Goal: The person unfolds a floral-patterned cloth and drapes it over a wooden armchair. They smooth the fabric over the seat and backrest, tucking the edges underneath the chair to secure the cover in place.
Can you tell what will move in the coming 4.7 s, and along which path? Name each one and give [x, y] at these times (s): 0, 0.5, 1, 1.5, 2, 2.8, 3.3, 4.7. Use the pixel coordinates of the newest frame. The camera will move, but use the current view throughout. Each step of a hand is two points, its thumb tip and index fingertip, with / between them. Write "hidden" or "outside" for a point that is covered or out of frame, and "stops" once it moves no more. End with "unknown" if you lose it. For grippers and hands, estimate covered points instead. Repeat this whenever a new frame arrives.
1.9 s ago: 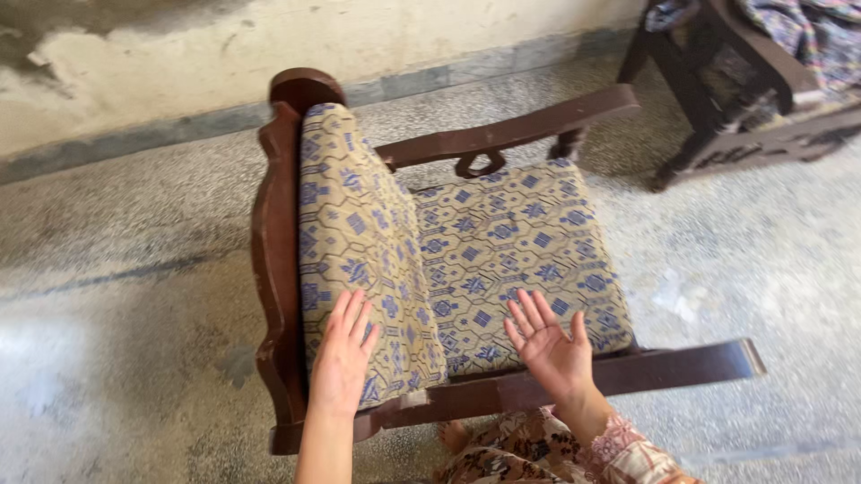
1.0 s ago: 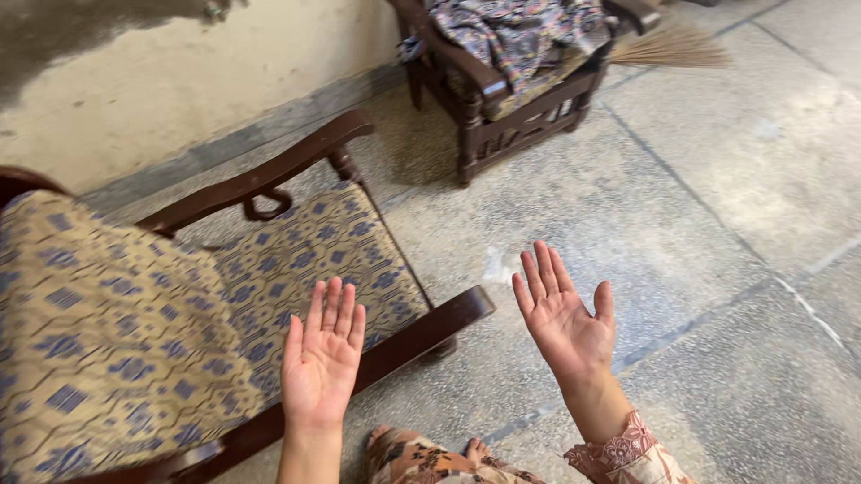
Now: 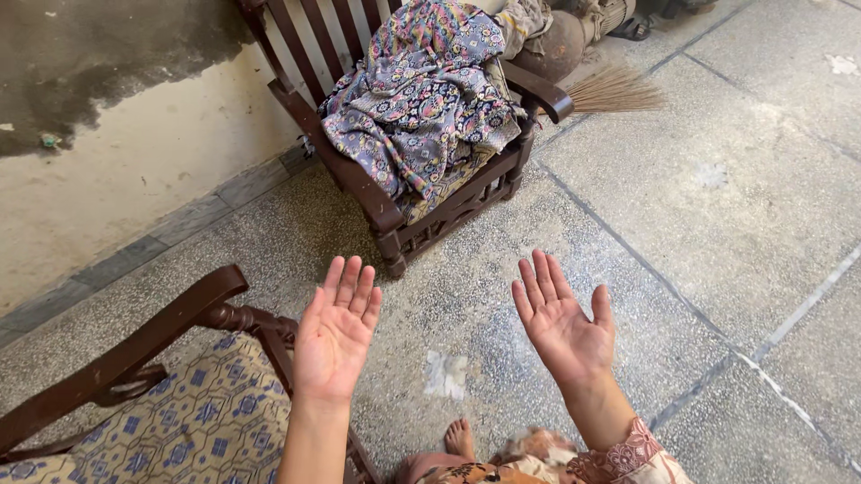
purple floral cloth: [410, 132] [410, 132] [410, 132] [424, 118] [402, 78] [386, 238] [456, 379] outside
left hand: [318, 289]/[340, 259] [353, 161]/[364, 146] [380, 105]/[386, 99] [391, 112]/[386, 113] [429, 138]/[416, 144] [362, 273]/[335, 273] outside unknown
right hand: [603, 280]/[545, 254] [568, 130]/[526, 123] [488, 77]/[471, 84] [464, 138]/[458, 131] [413, 109]/[415, 114] [378, 181]/[362, 179] [344, 234]/[335, 253] outside

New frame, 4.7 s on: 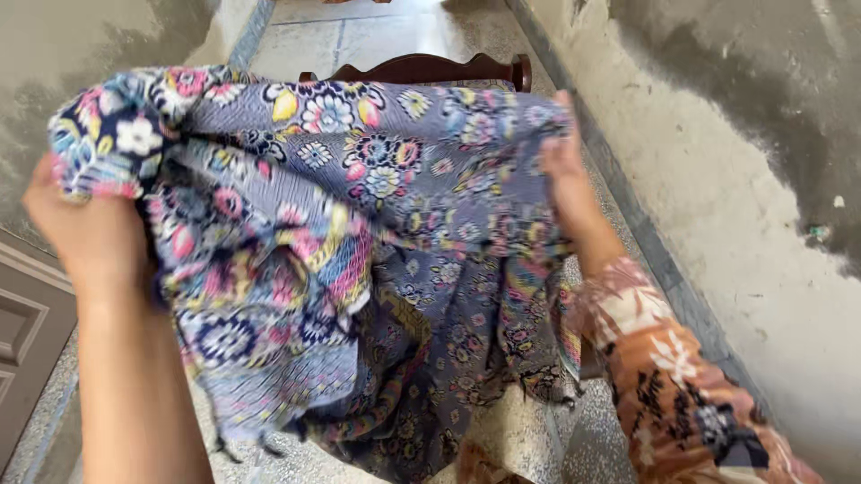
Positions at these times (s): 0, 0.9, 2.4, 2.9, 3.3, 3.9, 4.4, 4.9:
purple floral cloth: [370, 242] [384, 288] [370, 231] [418, 265] [407, 264] [453, 260] [418, 289] [394, 324]
left hand: [126, 154]/[101, 123] [171, 210]/[162, 203] [231, 253]/[238, 241] [284, 233]/[300, 229] [225, 205]/[269, 189] [405, 296]/[400, 303] [260, 249]/[266, 276] [242, 256]/[208, 233]
right hand: [545, 138]/[559, 101] [574, 157]/[564, 151] [433, 139]/[430, 91] [407, 340]/[408, 300] [415, 282]/[411, 283] [402, 308]/[409, 286] [443, 322]/[452, 304] [466, 266]/[458, 252]

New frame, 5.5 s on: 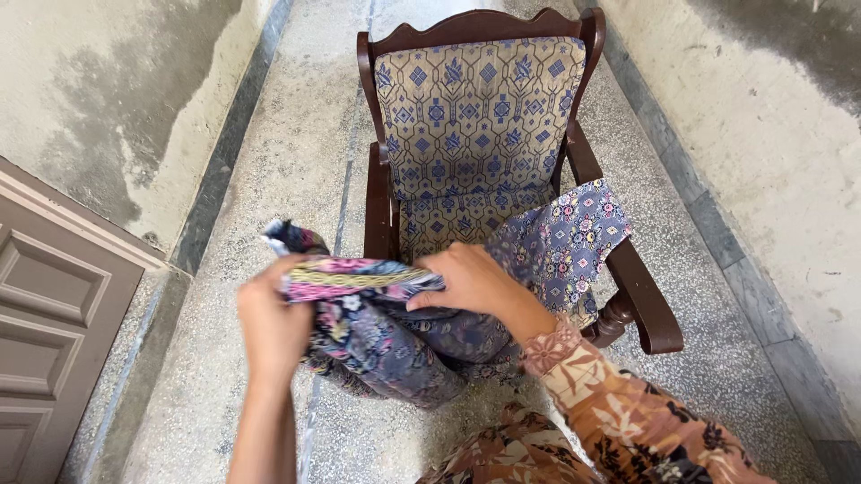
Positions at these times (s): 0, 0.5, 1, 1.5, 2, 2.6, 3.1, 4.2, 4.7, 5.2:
purple floral cloth: [437, 323] [375, 296] [383, 308] [401, 287] [484, 132] [490, 221] [490, 235] [480, 220] [542, 199] [491, 135]
left hand: [298, 284]/[308, 258] [76, 261]/[85, 254] [158, 254]/[166, 247] [228, 146]/[235, 137] outside [459, 274]/[451, 263] [460, 352]/[452, 346] [464, 333]/[466, 337] [415, 253]/[441, 235] [265, 50]/[288, 49]
right hand: [413, 302]/[424, 277] [432, 255]/[431, 260] [450, 300]/[432, 288] [424, 322]/[414, 316] [576, 153]/[567, 160] [545, 267]/[546, 269] [536, 323]/[530, 314] [573, 234]/[575, 224] [720, 129]/[740, 130] [684, 95]/[696, 67]

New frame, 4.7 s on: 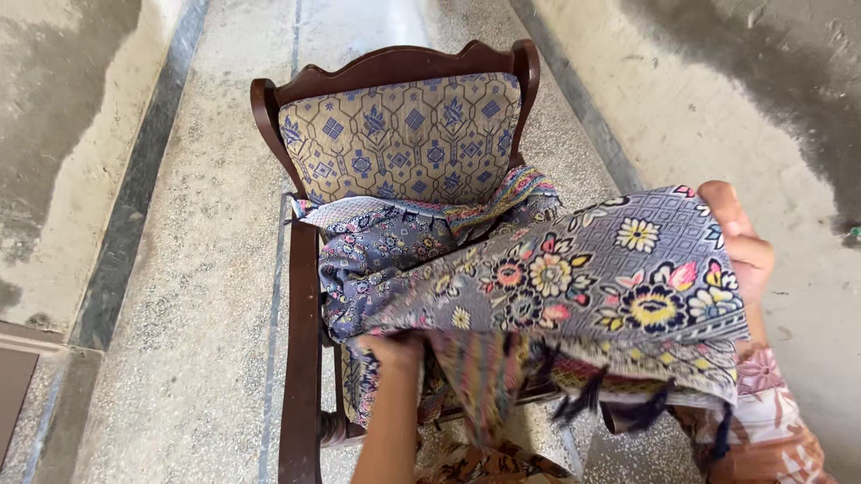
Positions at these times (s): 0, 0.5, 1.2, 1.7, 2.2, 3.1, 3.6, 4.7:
purple floral cloth: [504, 282] [432, 240] [381, 255] [390, 183] [395, 255] [276, 340] [367, 183] [468, 282]
left hand: [364, 329]/[395, 302] [110, 157]/[153, 145] [55, 238]/[24, 219] [64, 93]/[60, 90] [427, 301]/[417, 279] [68, 365]/[117, 338] [60, 208]/[90, 173] [299, 333]/[330, 314]
right hand: [713, 243]/[735, 243] [659, 180]/[671, 151] [593, 229]/[623, 191] [674, 125]/[648, 122] [425, 268]/[437, 172] [501, 289]/[464, 291] [639, 41]/[652, 4] [517, 298]/[477, 293]

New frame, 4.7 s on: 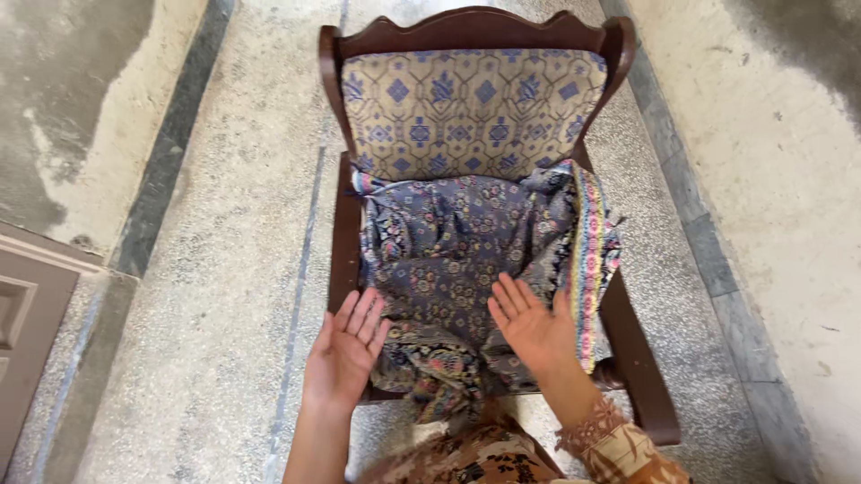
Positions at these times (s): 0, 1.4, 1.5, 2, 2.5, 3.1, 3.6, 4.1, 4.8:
purple floral cloth: [471, 269] [471, 269] [471, 269] [471, 269] [471, 269] [471, 269] [500, 285] [503, 279] [507, 265]
left hand: [326, 311]/[358, 292] [104, 213]/[154, 202] [126, 178]/[173, 171] [263, 70]/[296, 79] [359, 100]/[377, 120] [371, 158]/[383, 172] [426, 218]/[405, 196] [416, 212]/[418, 211] [475, 172]/[500, 172]
right hand: [561, 289]/[514, 278] [421, 246]/[393, 216] [425, 227]/[400, 198] [459, 209]/[448, 174] [428, 224]/[432, 228] [421, 212]/[427, 208] [492, 338]/[496, 335] [461, 294]/[478, 298] [432, 268]/[465, 276]

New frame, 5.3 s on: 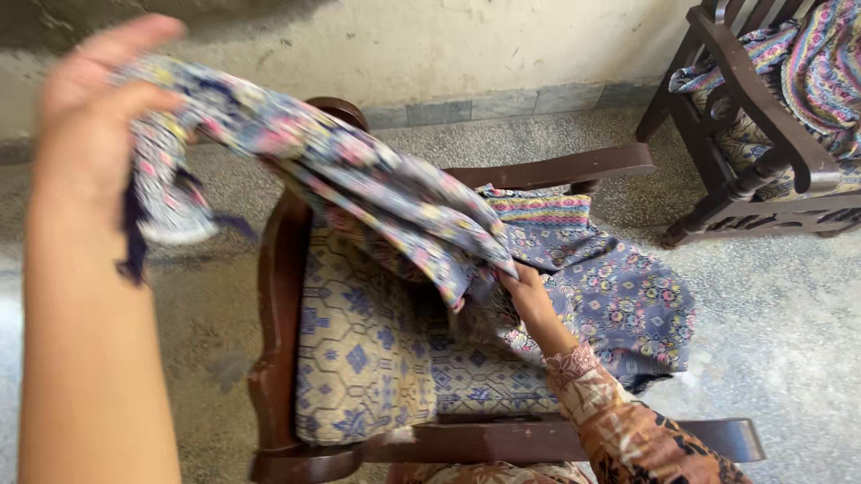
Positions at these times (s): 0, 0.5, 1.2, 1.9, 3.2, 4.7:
purple floral cloth: [484, 242] [420, 304] [429, 296] [441, 298] [387, 292] [409, 290]
left hand: [175, 93]/[163, 11] [225, 291]/[216, 266] [259, 310]/[268, 307] [329, 263]/[287, 227] [283, 444]/[317, 388] [288, 357]/[288, 360]
right hand: [498, 274]/[488, 270] [270, 353]/[264, 341] [338, 367]/[346, 359] [398, 296]/[402, 276] [384, 362]/[381, 338] [479, 420]/[461, 406]

